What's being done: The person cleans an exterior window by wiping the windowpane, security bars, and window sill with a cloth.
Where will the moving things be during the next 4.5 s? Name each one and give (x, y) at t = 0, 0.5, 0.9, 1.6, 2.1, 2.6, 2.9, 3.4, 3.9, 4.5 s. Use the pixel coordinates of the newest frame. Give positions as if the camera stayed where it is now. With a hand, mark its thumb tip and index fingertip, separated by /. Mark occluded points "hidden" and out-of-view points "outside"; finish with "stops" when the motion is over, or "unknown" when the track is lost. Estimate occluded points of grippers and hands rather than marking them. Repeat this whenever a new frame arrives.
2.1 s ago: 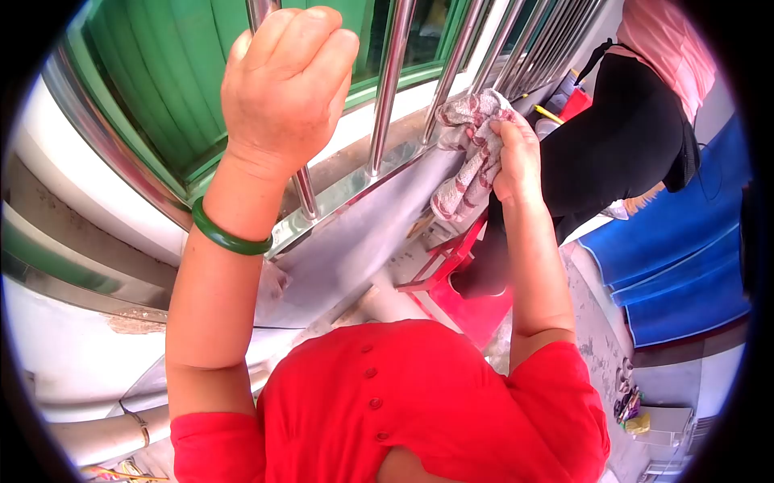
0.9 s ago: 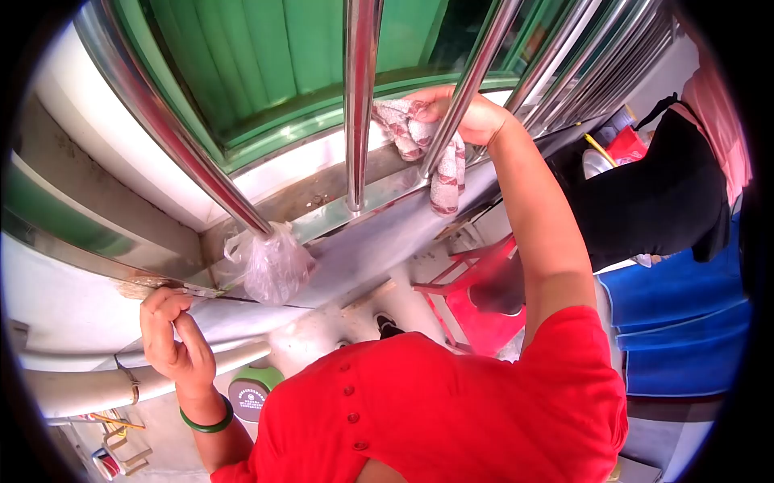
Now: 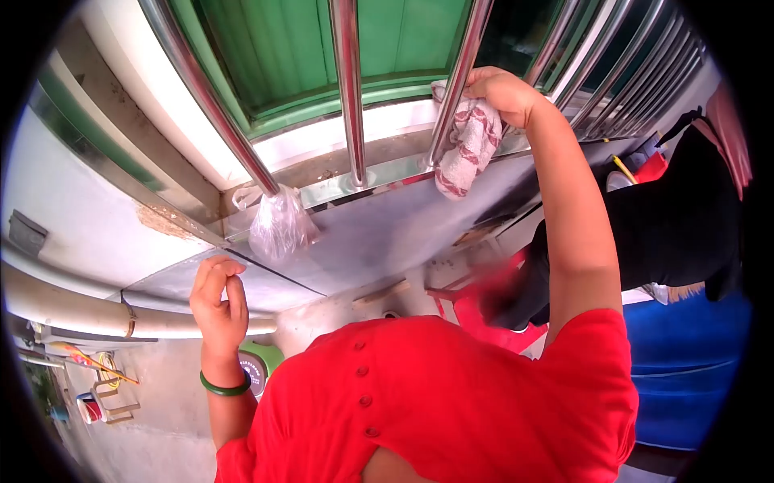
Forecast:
white cloth with red pattern: (468, 142) (474, 242) (380, 285) (402, 268) (408, 305) (384, 276) (344, 230) (319, 158) (347, 135) (293, 175)
left hand: (228, 276)/(237, 270) (287, 269)/(298, 257) (337, 264)/(359, 264) (429, 273)/(434, 267) (423, 281)/(431, 261) (396, 292)/(376, 245) (329, 230)/(318, 199) (294, 135)/(287, 121) (333, 127)/(330, 117) (280, 147)/(273, 144)
right hand: (457, 96)/(439, 92) (518, 209)/(497, 181) (410, 267)/(383, 242) (401, 286)/(391, 263) (412, 307)/(393, 299) (402, 255)/(381, 242) (451, 150)/(457, 141) (422, 127)/(437, 131) stops

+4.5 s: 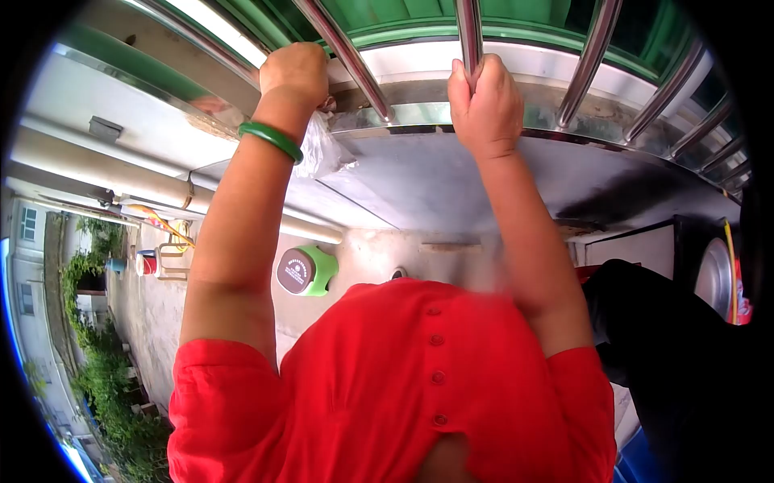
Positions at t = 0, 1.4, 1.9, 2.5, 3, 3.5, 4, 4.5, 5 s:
white cloth with red pattern: (324, 101) (237, 51) (281, 73) (202, 152) (258, 164) (354, 125) (429, 242) (420, 109) (426, 128)
left hand: (311, 75)/(310, 71) (229, 60)/(223, 36) (281, 94)/(292, 70) (181, 121)/(175, 101) (216, 144)/(239, 133) (332, 111)/(339, 84) (414, 200)/(415, 200) (441, 141)/(448, 114) (470, 169)/(464, 156)
right hand: (451, 70)/(475, 75) (459, 65)/(481, 77) (458, 66)/(484, 79) (456, 63)/(481, 74) (459, 68)/(485, 80) (510, 261)/(511, 253) (506, 267)/(505, 262) (522, 336)/(522, 333) (518, 342)/(517, 338)

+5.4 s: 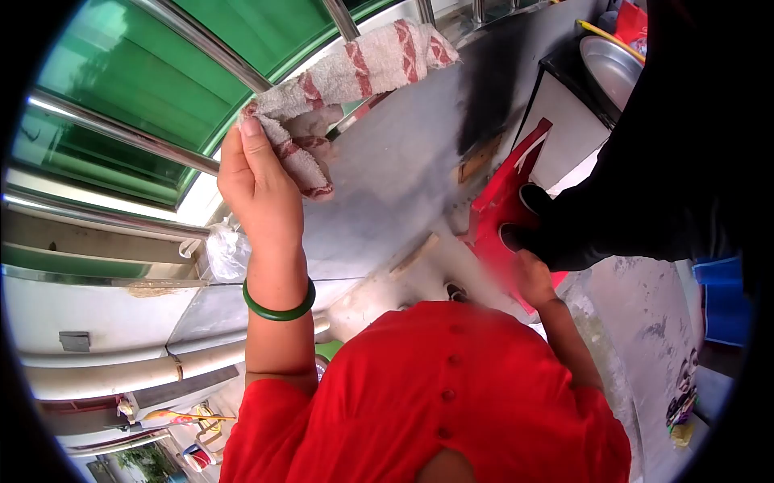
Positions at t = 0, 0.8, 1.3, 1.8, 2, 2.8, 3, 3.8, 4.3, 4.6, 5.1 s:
white cloth with red pattern: (329, 94) (384, 109) (387, 233) (438, 213) (433, 40) (401, 81) (443, 117) (469, 44) (522, 40) (507, 21) (496, 69)
left hand: (248, 124)/(274, 115) (357, 89)/(350, 93) (368, 190)/(367, 180) (92, 176)/(77, 161) (100, 110)/(69, 114) (111, 93)/(117, 84) (114, 92)/(115, 87) (116, 89)/(119, 83) (115, 91)/(118, 89) (115, 95)/(127, 90) (114, 89)/(109, 85)
right hand: (518, 265)/(516, 263) (522, 278)/(519, 272) (440, 260)/(447, 231) (456, 162)/(441, 166) (421, 82)/(433, 74) (394, 68)/(400, 85) (487, 67)/(456, 68) (442, 36)/(443, 36) (526, 20)/(519, 21) (509, 26)/(505, 22) (506, 62)/(499, 49)

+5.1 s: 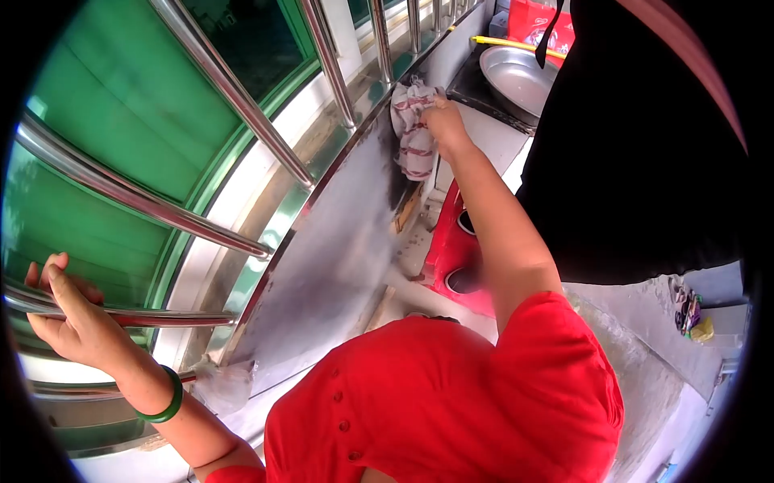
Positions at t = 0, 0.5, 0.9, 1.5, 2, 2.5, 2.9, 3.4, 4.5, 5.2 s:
white cloth with red pattern: (414, 127) (443, 44) (445, 38) (402, 108) (337, 110) (376, 102) (319, 98) (362, 113) (325, 160) (269, 389)
left hand: (51, 266)/(44, 256) (54, 271)/(55, 261) (54, 254)/(55, 249) (55, 267)/(58, 254) (57, 265)/(51, 255) (52, 271)/(45, 264) (53, 270)/(50, 261) (50, 272)/(42, 266) (55, 267)/(63, 265) (249, 415)/(221, 393)
right hand: (423, 117)/(413, 104) (435, 64)/(433, 61) (433, 48)/(431, 44) (411, 84)/(402, 76) (339, 75)/(331, 79) (354, 30)/(341, 41) (318, 47)/(307, 68) (374, 58)/(346, 65) (284, 118)/(285, 131) (250, 367)/(237, 351)

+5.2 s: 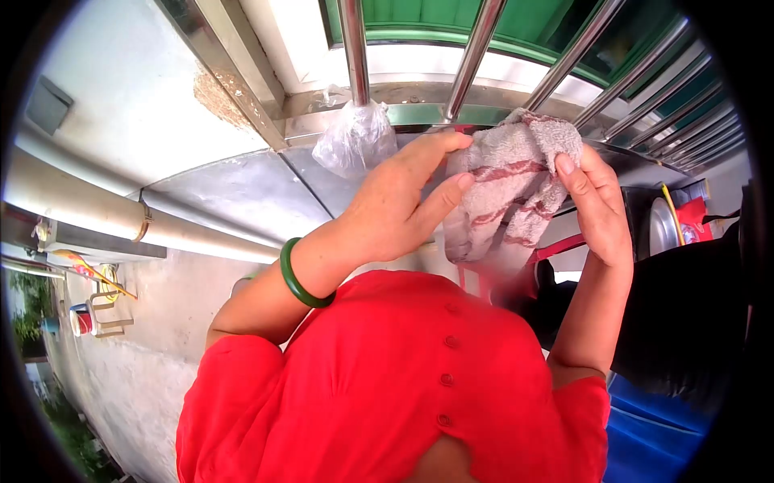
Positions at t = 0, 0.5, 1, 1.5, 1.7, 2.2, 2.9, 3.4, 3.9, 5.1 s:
white cloth with red pattern: (508, 187) (349, 227) (352, 138) (356, 81) (364, 73) hidden outside (304, 9) (343, 81) (382, 235)
left hand: (461, 181)/(470, 138) (326, 212)/(339, 192) outside (336, 92)/(317, 76) (325, 73)/(315, 65) unknown
right hand: (560, 160)/(540, 141) (379, 230)/(372, 219) (539, 67)/(575, 54) (543, 54)/(548, 49) (536, 48)/(544, 46) (537, 51)/(546, 48) (539, 56)/(546, 49) (537, 49)/(544, 48) (537, 48)/(546, 47) (421, 134)/(428, 109)

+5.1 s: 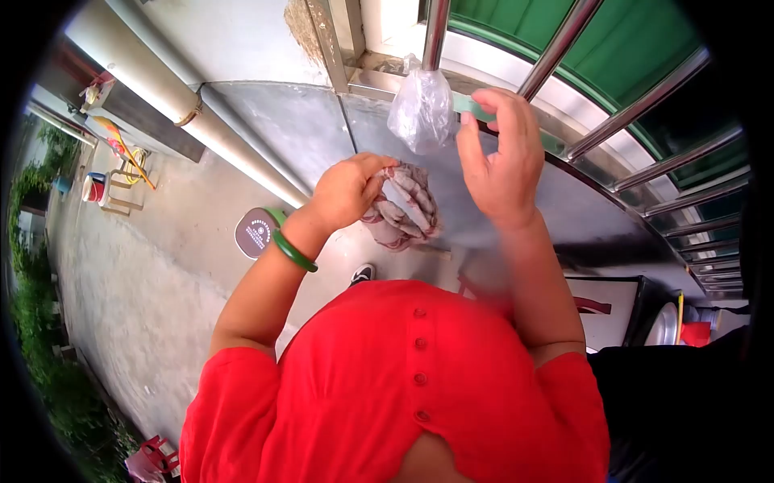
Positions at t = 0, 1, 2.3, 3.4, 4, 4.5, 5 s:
white cloth with red pattern: (400, 205) (378, 72) (417, 66) (412, 65) (472, 83) (478, 61) (393, 54)
left hand: (382, 177)/(392, 165) (385, 94)/(394, 75) (397, 59)/(397, 53) (369, 60)/(379, 56) (434, 70)/(443, 69) outside unknown
right hand: (469, 119)/(482, 98) (438, 81)/(439, 86) (597, 180)/(596, 171) (599, 112)/(612, 116) (601, 112)/(611, 117) (610, 122)/(629, 117) (454, 91)/(423, 65)

